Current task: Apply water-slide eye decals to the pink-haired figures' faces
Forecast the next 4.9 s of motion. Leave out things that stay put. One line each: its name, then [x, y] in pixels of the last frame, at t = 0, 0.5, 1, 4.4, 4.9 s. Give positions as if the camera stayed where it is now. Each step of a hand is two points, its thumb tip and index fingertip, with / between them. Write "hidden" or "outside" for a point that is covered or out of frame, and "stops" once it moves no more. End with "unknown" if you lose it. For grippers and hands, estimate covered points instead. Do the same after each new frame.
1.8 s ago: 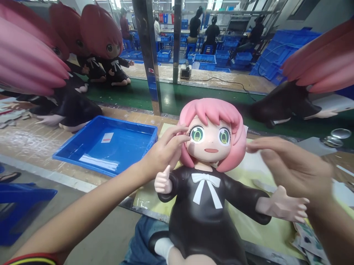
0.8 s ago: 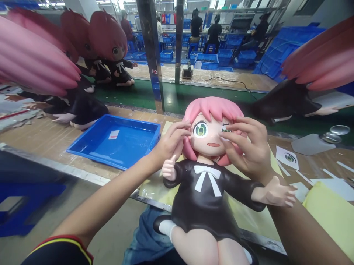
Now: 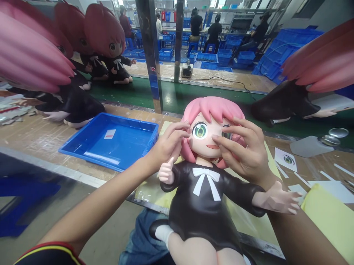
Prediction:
pink-haired figure in black dress: [207, 179] [207, 179] [202, 177] [206, 170] [206, 169]
left hand: [183, 139]/[191, 138] [183, 137]/[191, 134] [210, 130]/[199, 104] [222, 138]/[208, 100] [222, 138]/[209, 100]
right hand: [221, 146]/[215, 139] [232, 147]/[229, 138] [224, 149]/[224, 138] [217, 160]/[217, 156] [218, 161]/[218, 161]

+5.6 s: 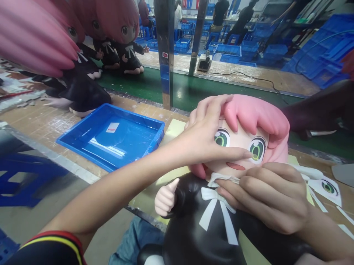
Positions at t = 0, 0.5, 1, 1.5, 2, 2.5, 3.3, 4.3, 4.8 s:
pink-haired figure in black dress: [220, 196] [223, 196] [222, 196] [222, 199] [225, 200] [225, 199] [224, 198] [226, 199] [212, 199]
white wiping tissue: [222, 179] [247, 169] [240, 167] [230, 181] [241, 168] [247, 166] [231, 170] [241, 177] [321, 215]
left hand: [251, 156]/[236, 100] [251, 156]/[235, 99] [252, 155]/[236, 100] [254, 153]/[237, 99] [244, 126]/[235, 99] [245, 126]/[238, 100] [242, 125]/[238, 100] [245, 125]/[238, 100] [203, 108]/[195, 98]
right hand: [224, 185]/[228, 185] [247, 184]/[246, 180] [241, 189]/[240, 175] [229, 187]/[241, 193] [246, 182]/[242, 169] [245, 176]/[244, 163] [233, 177]/[230, 168] [249, 176]/[245, 173] outside/[328, 223]

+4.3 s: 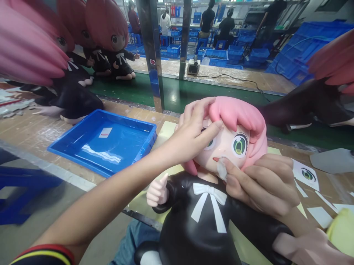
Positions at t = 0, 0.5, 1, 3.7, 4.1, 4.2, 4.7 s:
pink-haired figure in black dress: [211, 191] [202, 194] [196, 196] hidden hidden hidden hidden
white wiping tissue: [222, 169] [294, 198] hidden hidden hidden hidden hidden
left hand: [223, 123]/[217, 101] [188, 109]/[182, 101] [168, 108]/[168, 108] unknown
right hand: [230, 168]/[225, 165] [335, 210]/[300, 205] [275, 217]/[251, 173] unknown

